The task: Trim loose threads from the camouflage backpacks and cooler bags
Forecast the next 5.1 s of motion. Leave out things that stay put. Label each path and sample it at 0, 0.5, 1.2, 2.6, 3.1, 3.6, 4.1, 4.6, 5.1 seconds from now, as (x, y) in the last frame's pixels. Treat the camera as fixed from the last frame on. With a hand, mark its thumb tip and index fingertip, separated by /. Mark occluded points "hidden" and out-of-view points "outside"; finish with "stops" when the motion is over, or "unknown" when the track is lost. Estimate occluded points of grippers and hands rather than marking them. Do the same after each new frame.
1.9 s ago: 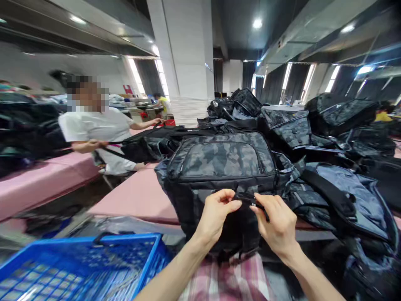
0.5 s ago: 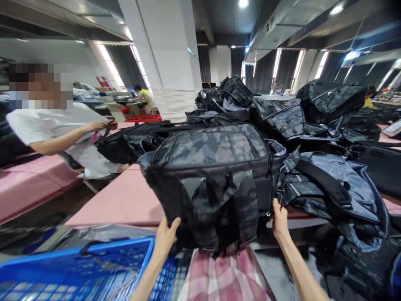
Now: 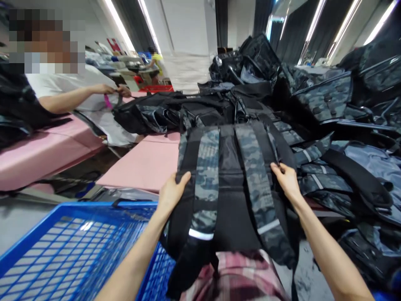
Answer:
camouflage backpack: (229, 188) (227, 168) (221, 180) (222, 181) (225, 186) (224, 187) (220, 190) stops
small black thread snips: (278, 166) (265, 150) (295, 193) (257, 243) (276, 271) (279, 264) (249, 257) (249, 258) (252, 253)
right hand: (271, 164)/(270, 171) (258, 148)/(263, 153) (276, 196)/(271, 191) (243, 247)/(245, 259) (273, 275)/(272, 265) (272, 267)/(269, 261) (251, 263)/(249, 251) (245, 257)/(243, 255) (245, 255)/(244, 251)

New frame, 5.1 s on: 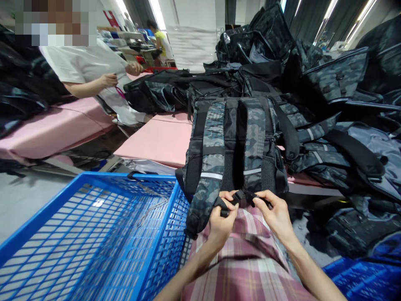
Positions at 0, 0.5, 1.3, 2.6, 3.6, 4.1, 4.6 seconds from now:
camouflage backpack: (233, 149) (234, 147) (232, 151) (232, 152) (238, 167) (233, 157) (232, 160)
small black thread snips: (258, 199) (258, 207) (259, 206) hidden (309, 226) (272, 183) (274, 129)
left hand: (242, 204)/(234, 211) (227, 192)/(220, 192) (211, 215)/(211, 215) (225, 209)/(214, 188) (257, 193)/(259, 174) unknown
right hand: (253, 199)/(252, 199) (249, 208)/(247, 200) (252, 202)/(251, 206) (268, 210)/(272, 193) (287, 222)/(282, 216) (261, 184)/(255, 181) (274, 132)/(274, 129)

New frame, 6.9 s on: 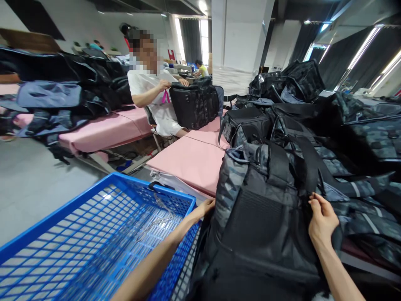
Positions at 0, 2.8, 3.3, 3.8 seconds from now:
camouflage backpack: (266, 226) hidden hidden (305, 231)
small black thread snips: (313, 198) (328, 201) (328, 200) (321, 199)
right hand: (313, 201)/(314, 197) (345, 207)/(340, 200) (345, 207)/(341, 200) (339, 203)/(331, 198)

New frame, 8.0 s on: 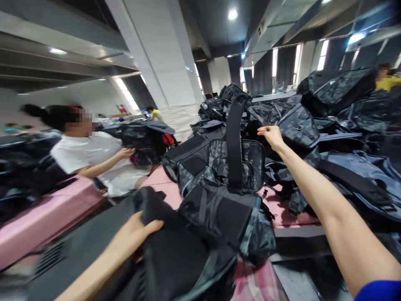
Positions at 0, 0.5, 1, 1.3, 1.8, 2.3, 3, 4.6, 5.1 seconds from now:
small black thread snips: hidden (257, 192) (279, 166) (275, 158) (292, 162) (291, 217) (307, 258) (314, 259) (293, 255)
black and camouflage bag with rubber feet: (163, 247) (220, 206) (231, 215) (230, 208) (238, 201) (226, 236) (234, 227) (232, 234) (229, 234)
left hand: (164, 218)/(154, 220) (214, 180)/(216, 185) (186, 236)/(189, 231) (191, 233)/(193, 231) (186, 222)/(191, 221) (181, 246)/(185, 242) (194, 235)/(193, 239) (180, 262)/(180, 263) unknown
right hand: (266, 128)/(264, 128) (256, 200)/(251, 191) (273, 169)/(270, 166) (270, 162)/(268, 160) (281, 166)/(280, 165) (292, 216)/(289, 215) (301, 257)/(297, 257) (299, 262)/(308, 274) unknown

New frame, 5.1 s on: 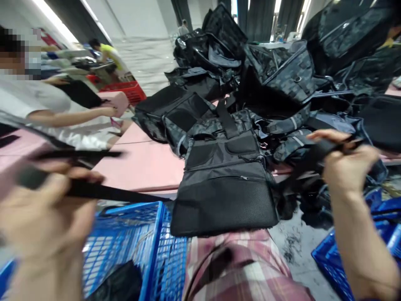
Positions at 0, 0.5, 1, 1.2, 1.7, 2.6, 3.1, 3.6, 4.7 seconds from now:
small black thread snips: (276, 192) (255, 187) (247, 187) (248, 184) (249, 192) (246, 201) (258, 176) (251, 184) (254, 180)
black and camouflage bag with rubber feet: (219, 181) (216, 179) (215, 178) (216, 175) (220, 174) stops

